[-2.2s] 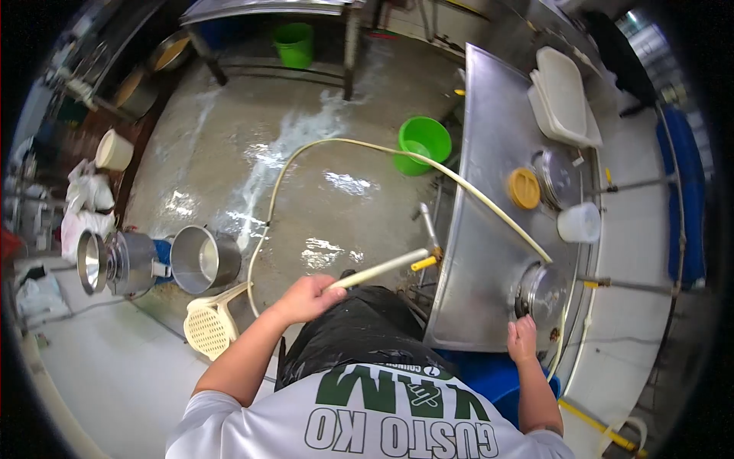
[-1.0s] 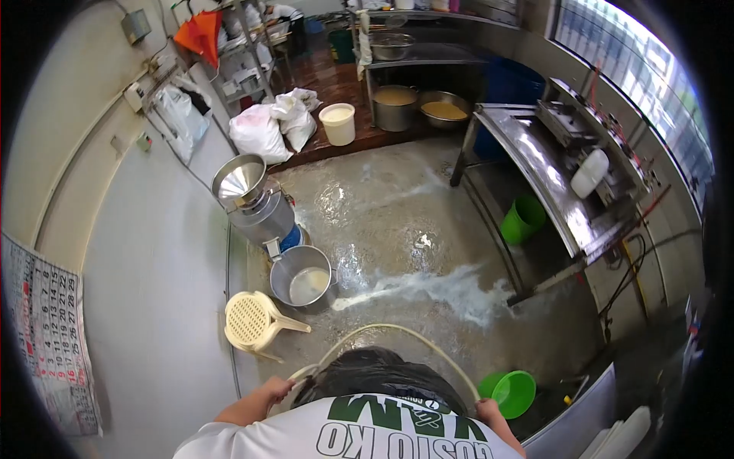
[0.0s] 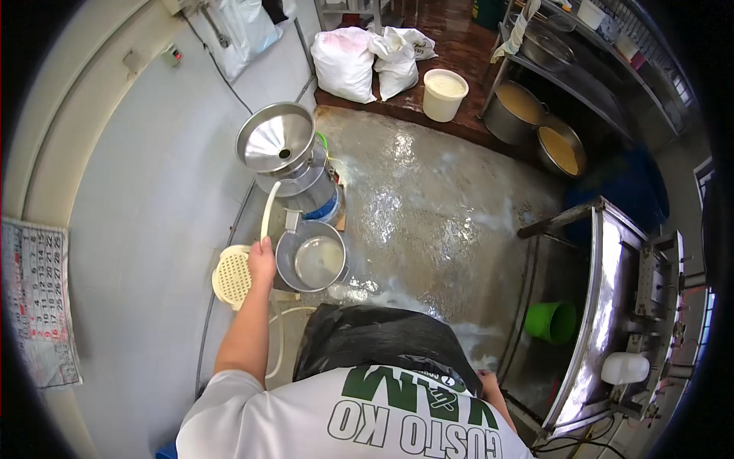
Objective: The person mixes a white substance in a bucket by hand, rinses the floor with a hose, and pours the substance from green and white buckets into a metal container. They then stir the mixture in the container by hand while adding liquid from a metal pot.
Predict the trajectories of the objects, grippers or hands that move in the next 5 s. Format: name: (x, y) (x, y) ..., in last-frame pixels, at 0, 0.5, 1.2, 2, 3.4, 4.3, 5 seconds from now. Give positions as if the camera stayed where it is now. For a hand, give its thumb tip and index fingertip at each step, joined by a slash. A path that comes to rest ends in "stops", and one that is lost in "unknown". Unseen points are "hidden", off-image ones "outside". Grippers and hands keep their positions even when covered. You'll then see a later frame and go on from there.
cream rubber water hose: (271, 207) (367, 195) (485, 123) (484, 278) (548, 318) (550, 378) (370, 433)
left hand: (266, 239)/(268, 250) (361, 216)/(356, 230) (473, 128)/(465, 141) (520, 216)/(524, 228) (605, 294)/(604, 288) (573, 395)/(577, 396) (537, 432)/(556, 438)
right hand: (474, 373)/(476, 373) (519, 301)/(518, 308) (506, 140)/(503, 143) (486, 119)/(486, 122) (436, 172)/(430, 173) (433, 311)/(427, 311) (424, 424)/(422, 422)

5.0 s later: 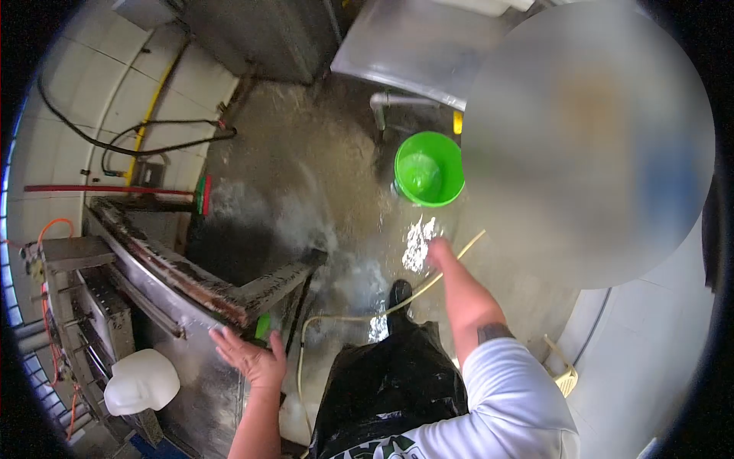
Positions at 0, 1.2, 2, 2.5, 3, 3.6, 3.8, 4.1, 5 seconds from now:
green plastic bucket: (429, 169) (470, 407) outside outside outside outside outside outside outside
green plastic bucket: (466, 458) (466, 458) (466, 458) (466, 458) (466, 458) outside outside outside outside
left hand: (273, 336)/(223, 328) (274, 352)/(221, 339) (407, 458)/(409, 446) outside/(424, 455) outside (463, 455)/(457, 450) (464, 454)/(461, 451) outside outside
right hand: (423, 242)/(425, 241) (480, 438)/(487, 432) outside outside outside outside outside outside outside

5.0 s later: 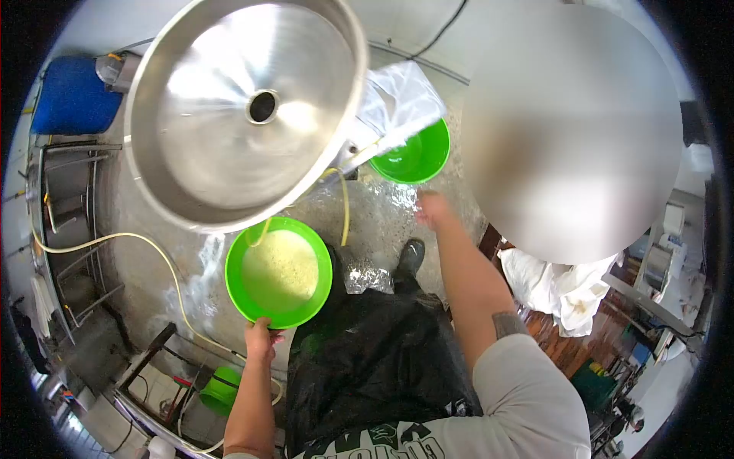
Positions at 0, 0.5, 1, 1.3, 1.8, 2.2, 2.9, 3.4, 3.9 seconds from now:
green plastic bucket: (279, 272) (265, 255) (216, 281) (216, 281) (216, 281) (216, 281) (208, 266) (119, 344) hidden
left hand: (267, 317)/(269, 313) (259, 289)/(263, 287) (190, 220)/(189, 218) (241, 88)/(256, 80) (252, 164)/(247, 155) (235, 289)/(230, 302) (251, 288)/(256, 285) (181, 351)/(188, 348) unknown
right hand: (417, 191)/(417, 195) (381, 164)/(394, 144) (265, 171)/(263, 159) (282, 150)/(286, 136) (337, 111)/(343, 94) (324, 120)/(332, 96) (291, 143)/(299, 114) (324, 133)/(330, 114) unknown

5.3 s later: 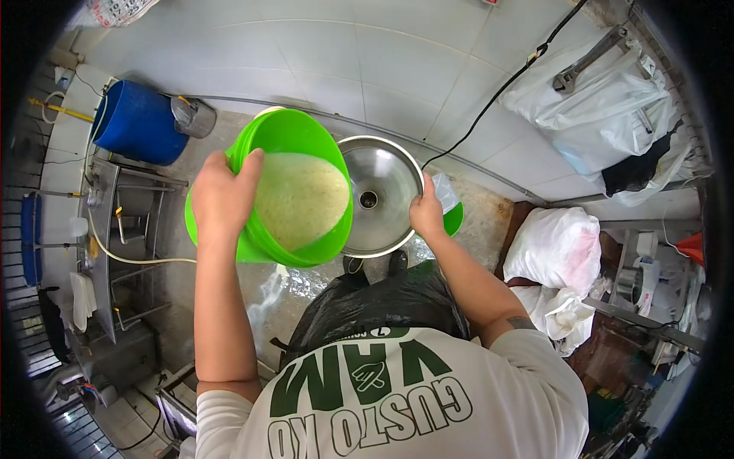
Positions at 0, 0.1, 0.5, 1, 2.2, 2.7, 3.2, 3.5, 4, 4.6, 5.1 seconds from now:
green plastic bucket: (279, 189) (282, 187) (283, 191) (283, 200) (239, 194) (232, 204) (218, 207) (223, 196) (221, 192) (215, 214) (198, 219)
left hand: (256, 153)/(229, 176) (269, 151)/(237, 168) (323, 158)/(289, 159) (367, 159)/(331, 157) (289, 134)/(261, 142) (275, 173)/(246, 164) (293, 199)/(281, 181) (238, 164)/(222, 149) (253, 168)/(233, 152) (288, 196)/(268, 168) (292, 228)/(268, 180)
right hand: (419, 197)/(427, 174) (419, 197)/(426, 173) (418, 198)/(425, 173) (415, 192)/(424, 167) (331, 188)/(324, 178) (337, 194)/(337, 178) (281, 209)/(275, 193) (320, 212)/(318, 199) (350, 205)/(349, 187) (293, 199)/(286, 188) (263, 218)/(256, 198)

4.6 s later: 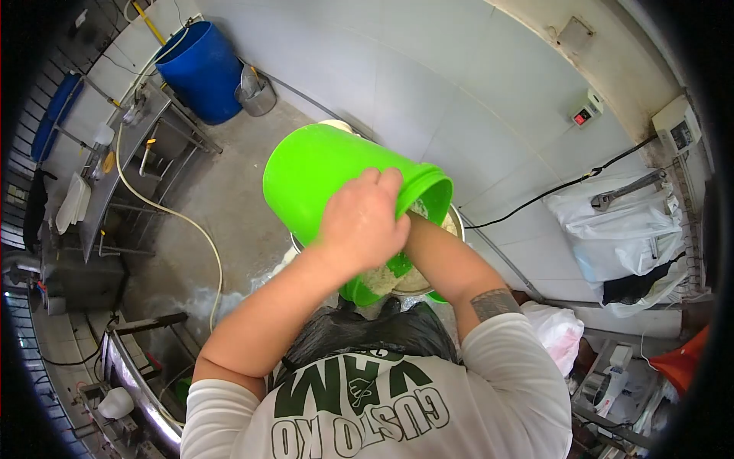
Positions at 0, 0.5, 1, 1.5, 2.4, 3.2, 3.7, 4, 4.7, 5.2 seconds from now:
cream rubber water hose: (189, 220) (189, 220) (189, 220) (189, 220) (189, 220) (189, 220) (189, 220) (189, 220) (142, 346) (157, 343)
green plastic bucket: (351, 204) (340, 198) (311, 191) (332, 210) (303, 223) (312, 277) (252, 322) (270, 311) (250, 320) (230, 321)
left hand: (396, 217)/(390, 186) (387, 245)/(386, 196) (346, 183)/(338, 147) (376, 197)/(367, 165) (378, 221)/(373, 201) (315, 245)/(303, 221) (201, 336)/(192, 317) (172, 374)/(167, 379) (169, 415)/(172, 415) (174, 396)/(177, 394)
right hand: (359, 217)/(352, 204) (325, 222)/(322, 200) (370, 253)/(370, 241) (351, 229)/(349, 218) (325, 222)/(324, 207) (410, 261)/(406, 249) (313, 314)/(310, 303) (298, 311)/(299, 308) (275, 325)/(281, 321) (255, 320)/(260, 317)

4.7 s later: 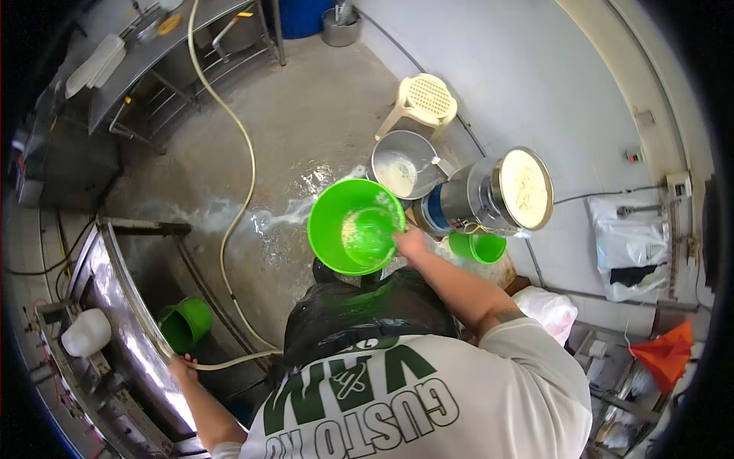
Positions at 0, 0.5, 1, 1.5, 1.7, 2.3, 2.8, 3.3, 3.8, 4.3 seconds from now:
cream rubber water hose: (235, 220) (258, 215) (251, 212) (253, 215) (254, 217) (253, 208) (259, 209) (258, 205) (259, 210) (249, 200)
green plastic bucket: (357, 226) (333, 222) (335, 220) (336, 220) (335, 220) (338, 219) (348, 215) (351, 214) (344, 218) (338, 208)
left hand: (176, 353)/(179, 354) (249, 317)/(247, 315) (294, 268)/(289, 262) (334, 289)/(327, 285) (333, 289)/(325, 284) (286, 248)/(274, 251) (322, 291)/(311, 293) (328, 240)/(315, 239) (346, 264)/(334, 262) (223, 301)/(216, 304)
right hand: (395, 234)/(397, 232) (374, 224)/(374, 223) (382, 224)/(378, 220) (385, 223)/(380, 214) (383, 221)/(379, 209) (386, 218)/(384, 207) (393, 218)/(392, 208) (396, 216)/(394, 208) (389, 215)/(387, 208) (390, 208)/(386, 204)

